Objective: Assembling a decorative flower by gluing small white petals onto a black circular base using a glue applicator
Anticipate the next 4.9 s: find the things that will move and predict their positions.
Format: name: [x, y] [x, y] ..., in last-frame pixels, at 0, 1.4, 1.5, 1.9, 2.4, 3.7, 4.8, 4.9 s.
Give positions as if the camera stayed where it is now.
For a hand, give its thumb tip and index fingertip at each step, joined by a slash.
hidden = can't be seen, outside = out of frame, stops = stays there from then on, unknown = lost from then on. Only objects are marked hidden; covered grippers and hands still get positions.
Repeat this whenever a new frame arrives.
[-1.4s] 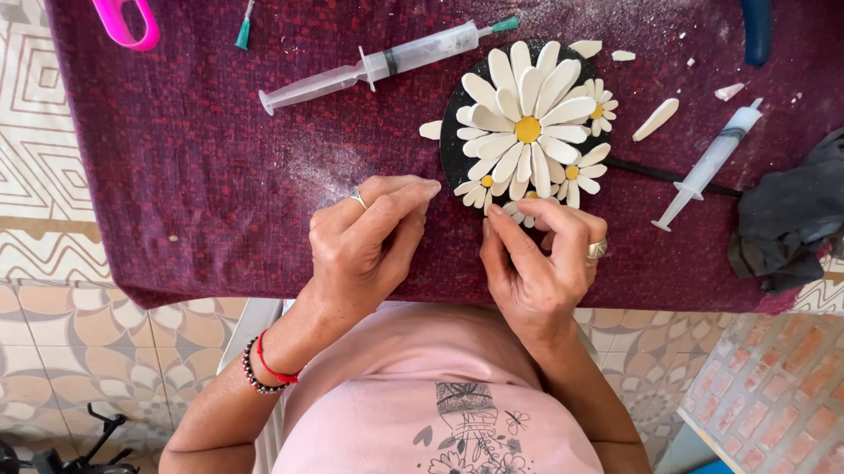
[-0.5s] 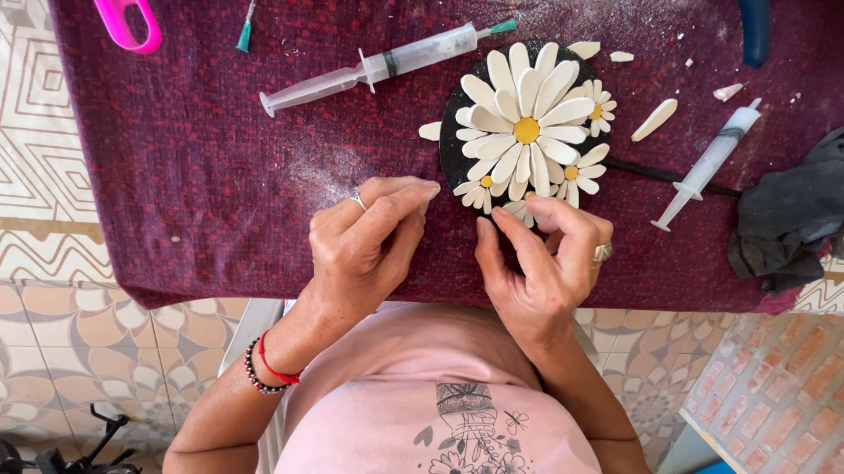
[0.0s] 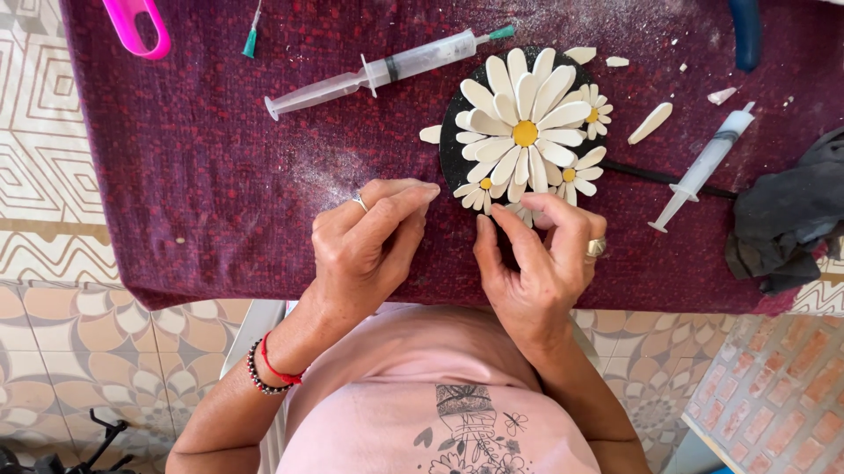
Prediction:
small white petal: hidden [615, 145] [664, 99] outside outside outside outside outside
dark-blue-handled tile nippers: [746, 33] [746, 33] [746, 33] [746, 33] outside outside outside outside
left hand: [422, 200]/[436, 199] [597, 158]/[588, 134] [649, 98]/[634, 92] outside outside outside outside outside
right hand: [488, 210]/[494, 212] [641, 156]/[634, 168] [675, 120]/[674, 129] [698, 50]/outside outside [743, 18]/outside [677, 40]/[672, 10] [600, 51]/[590, 19]

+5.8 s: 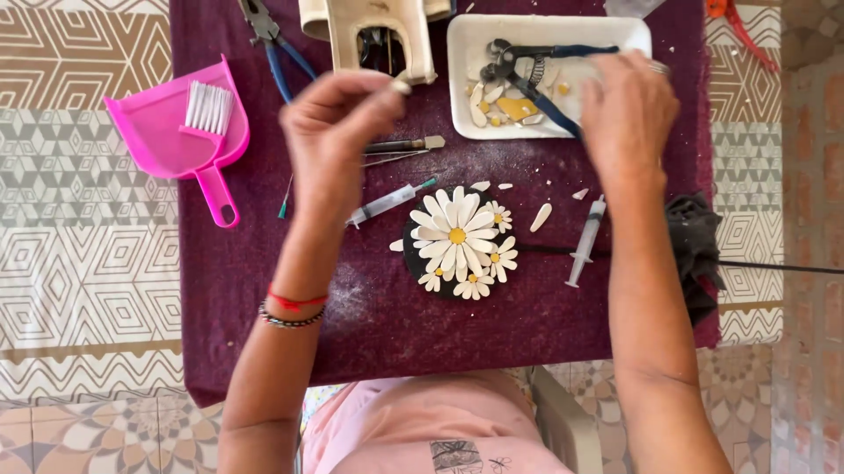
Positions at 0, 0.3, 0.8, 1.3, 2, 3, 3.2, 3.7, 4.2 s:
small white petal: [401, 87] [455, 108] [455, 128] hidden hidden hidden hidden hidden hidden
flat white sanding file: [625, 80] [628, 84] [512, 94] [444, 137] [437, 144] [437, 148] [430, 152] [442, 140] [455, 138]
left hand: [398, 97]/[391, 88] [458, 117]/[452, 99] [461, 136]/[403, 76] [465, 144]/[374, 62] [458, 151]/[369, 63] [470, 152]/[375, 64] [468, 151]/[379, 71] [463, 147]/[366, 58] [448, 140]/[360, 59]
right hand: [583, 85]/[591, 69] [627, 105]/[647, 97] [544, 118]/[544, 88] [484, 141]/[463, 126] [476, 145]/[464, 126] [475, 148]/[464, 131] [470, 148]/[458, 127] [481, 138]/[468, 123] [491, 143]/[480, 121]

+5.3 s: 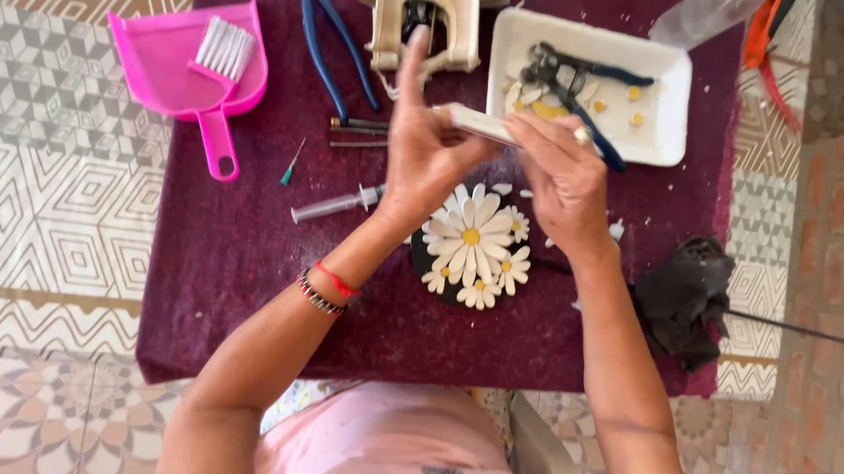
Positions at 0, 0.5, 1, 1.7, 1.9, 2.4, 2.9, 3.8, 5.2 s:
flat white sanding file: [485, 125] [508, 119] [483, 128] [491, 125] [486, 126] [496, 126] [488, 128] [543, 105] [505, 131]
left hand: [498, 145]/[423, 34] [490, 128]/[412, 20] [502, 143]/[435, 39] [500, 147]/[445, 56] [501, 153]/[450, 55] [499, 145]/[444, 53] [496, 147]/[439, 44] [490, 112]/[484, 106] [495, 139]/[445, 40]
right hand: [516, 144]/[509, 120] [532, 144]/[527, 118] [516, 144]/[506, 121] [516, 143]/[510, 119] [514, 143]/[508, 121] [525, 145]/[519, 124] [515, 145]/[511, 124] [564, 130]/[558, 102] [530, 151]/[525, 126]

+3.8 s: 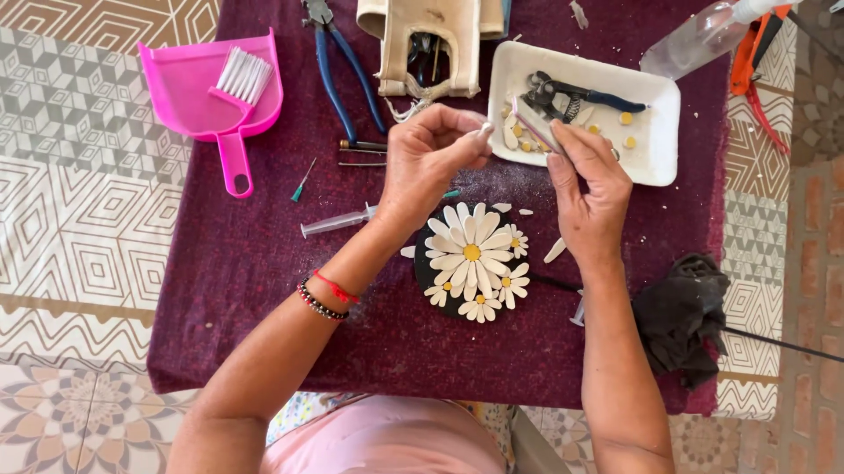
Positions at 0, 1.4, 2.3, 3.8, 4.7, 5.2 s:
flat white sanding file: [538, 126] [502, 151] [483, 164] [495, 143] [504, 138] [503, 135]
left hand: [488, 133]/[482, 128] [493, 159]/[445, 68] [514, 170]/[468, 78] [505, 157]/[509, 151] [506, 145]/[511, 146] [504, 149]/[507, 156]
right hand: [558, 150]/[552, 124] [526, 169]/[521, 146] [506, 171]/[500, 149] [521, 163]/[512, 143] [522, 159]/[520, 138] [524, 158]/[520, 137]

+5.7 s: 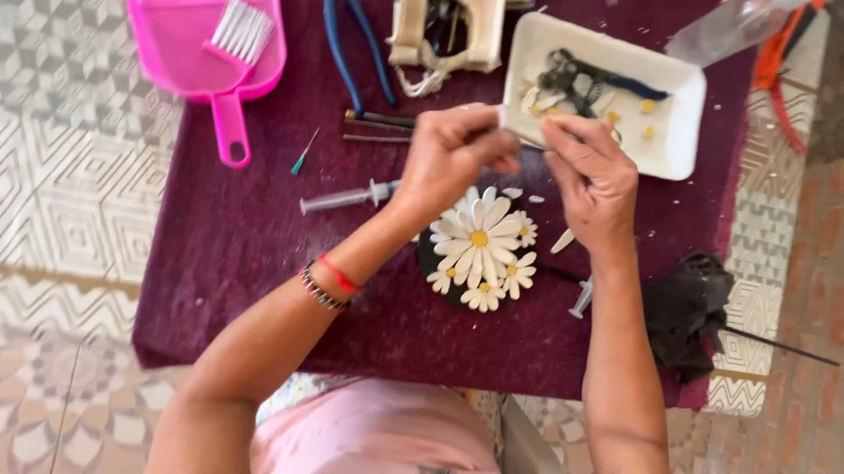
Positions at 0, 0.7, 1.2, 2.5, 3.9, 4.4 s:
small white petal: hidden [507, 110] [513, 116] hidden [489, 95] [509, 97]
flat white sanding file: [525, 128] [566, 97] [549, 109] [515, 125] [530, 130] [557, 108]
left hand: [518, 136]/[523, 143] [512, 115]/[518, 97] [515, 118]/[513, 103] [497, 133]/[472, 65] [488, 96]/[438, 41] [505, 100]/[507, 75]
right hand: [543, 147]/[540, 126] [572, 134]/[573, 102] [558, 145]/[556, 113] [537, 157]/[532, 132] [552, 161]/[548, 138] [564, 142]/[563, 116]

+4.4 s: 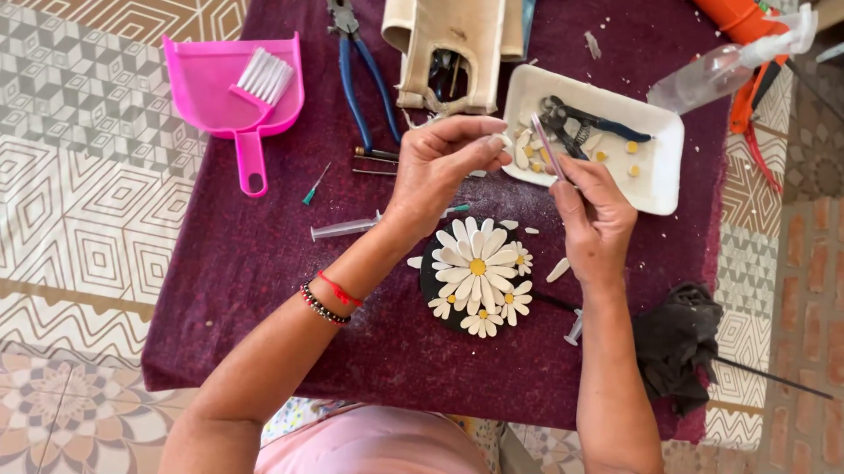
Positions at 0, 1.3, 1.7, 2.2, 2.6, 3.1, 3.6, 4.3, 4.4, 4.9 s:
small white petal: [505, 140] hidden hidden hidden hidden [502, 151] [535, 177] [536, 192] stops
flat white sanding file: [549, 150] [520, 169] [513, 167] [515, 169] [503, 165] [592, 140] [607, 196] [605, 200] [606, 202] [609, 217]
left hand: [502, 142]/[503, 121] [497, 161]/[470, 104] [506, 179]/[488, 115] [499, 179]/[484, 104] [510, 196]/[499, 119] [496, 152]/[493, 116] [529, 188]/[536, 166] [533, 207]/[544, 174] [534, 205]/[544, 175] [535, 205]/[545, 166]
right hand: [556, 180]/[554, 157] [540, 198]/[538, 176] [533, 194]/[526, 172] [538, 197]/[532, 175] [527, 193]/[521, 169] [598, 176]/[591, 149] [537, 194]/[549, 176] [551, 189]/[544, 195] [553, 189]/[544, 197] [557, 192]/[547, 203]

